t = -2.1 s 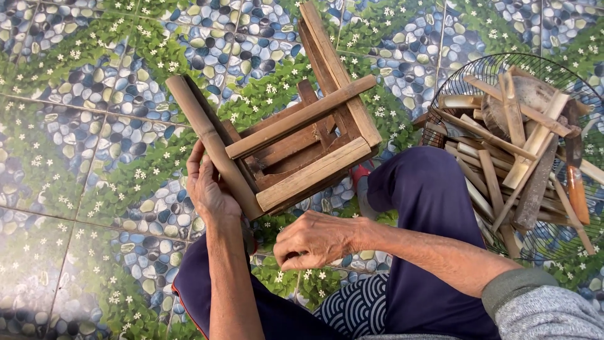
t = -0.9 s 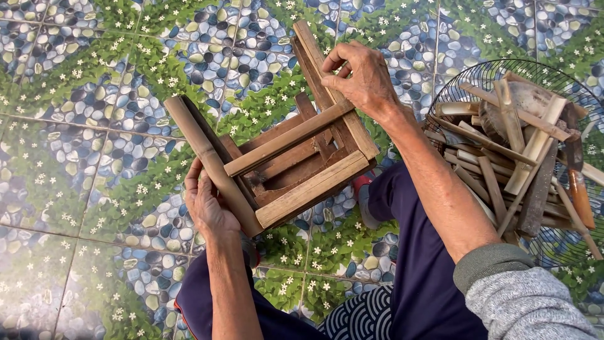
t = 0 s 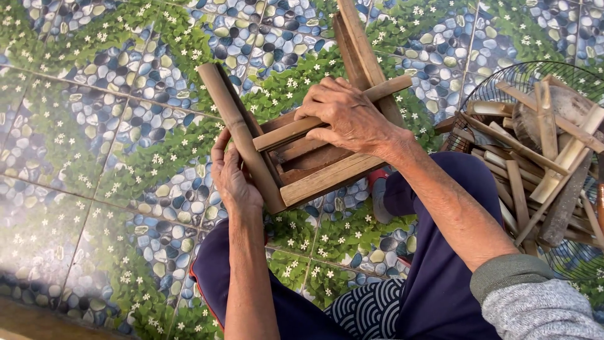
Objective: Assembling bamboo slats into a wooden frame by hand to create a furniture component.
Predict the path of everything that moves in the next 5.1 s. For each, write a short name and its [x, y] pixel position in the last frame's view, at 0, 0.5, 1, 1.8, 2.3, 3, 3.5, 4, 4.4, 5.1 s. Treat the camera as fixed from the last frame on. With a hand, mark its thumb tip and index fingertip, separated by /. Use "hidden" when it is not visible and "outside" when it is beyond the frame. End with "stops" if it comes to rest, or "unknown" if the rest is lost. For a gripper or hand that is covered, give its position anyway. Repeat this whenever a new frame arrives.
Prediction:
left hand: [235, 146]/[229, 133] [235, 145]/[229, 130] [236, 145]/[230, 131] [234, 142]/[228, 128] [233, 143]/[228, 129] [232, 133]/[226, 128] [266, 133]/[229, 127] stops
right hand: [305, 136]/[307, 119] [305, 130]/[307, 121] [293, 141]/[288, 125] [306, 209]/[298, 168] [303, 213]/[304, 172] [301, 210]/[305, 171] [303, 208]/[303, 169] stops

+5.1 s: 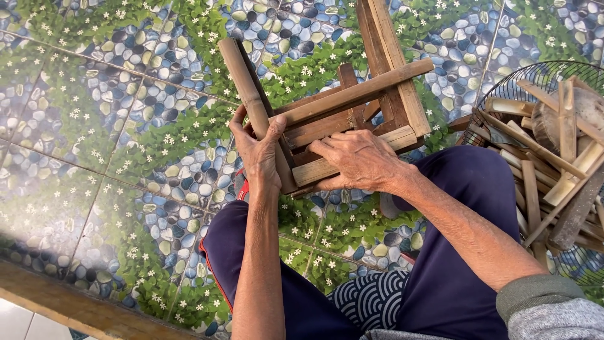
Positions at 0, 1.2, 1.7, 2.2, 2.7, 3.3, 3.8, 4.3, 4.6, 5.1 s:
long bamboo slat: [353, 95] [346, 98] [337, 102] [351, 95] stops
left hand: [287, 115]/[244, 105] [275, 120]/[244, 105] [272, 120]/[244, 105] [280, 118]/[248, 105] [290, 113]/[249, 104] [289, 114]/[246, 104] [288, 116]/[249, 104] [281, 115]/[248, 106] stops
right hand: [319, 190]/[314, 151] [330, 183]/[329, 150] [332, 183]/[327, 145] [319, 148]/[319, 117] [337, 110]/[338, 91] [334, 107]/[333, 95] [335, 105]/[333, 95] [414, 62]/[410, 40] [404, 78]/[395, 66] [405, 79]/[394, 67]

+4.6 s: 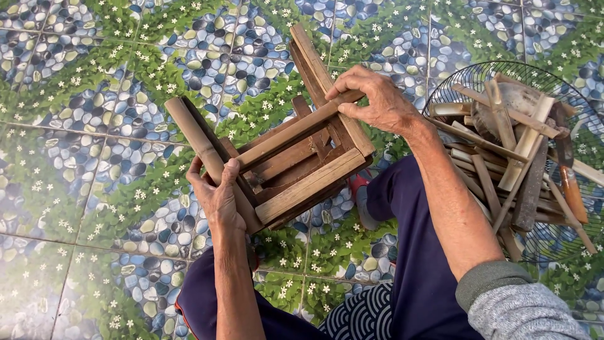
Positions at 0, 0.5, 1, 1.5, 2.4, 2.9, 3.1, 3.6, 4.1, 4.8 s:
right hand: [339, 108]/[329, 98] [340, 108]/[328, 100] [340, 110]/[327, 101] [341, 108]/[327, 100] [340, 108]/[328, 99] [339, 107]/[326, 101] [338, 107]/[325, 99] [339, 108]/[326, 100] [339, 107]/[327, 100] [338, 111]/[328, 84]

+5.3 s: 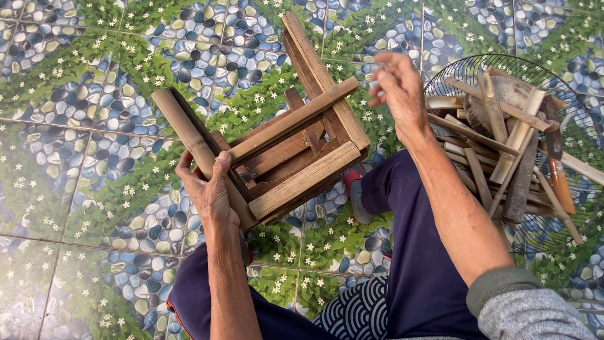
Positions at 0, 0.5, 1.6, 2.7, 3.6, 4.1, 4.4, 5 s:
right hand: [380, 76]/[377, 60] [339, 126]/[355, 110] [344, 122]/[356, 111] [357, 83]/[355, 81] [345, 86]/[346, 79] [347, 82]/[343, 90] stops

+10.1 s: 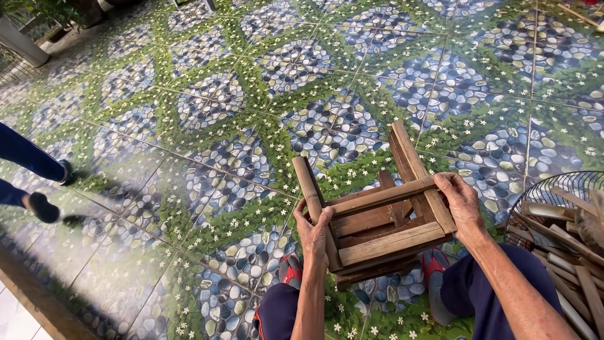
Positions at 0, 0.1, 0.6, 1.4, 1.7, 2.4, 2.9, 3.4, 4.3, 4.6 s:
left hand: [334, 205]/[307, 198] [334, 205]/[307, 197] [334, 205]/[307, 198] [332, 207]/[304, 200] [328, 208]/[305, 200] [312, 207]/[301, 192] [313, 206]/[298, 192] [341, 216]/[328, 199] [337, 213]/[329, 203] [342, 214]/[327, 195]

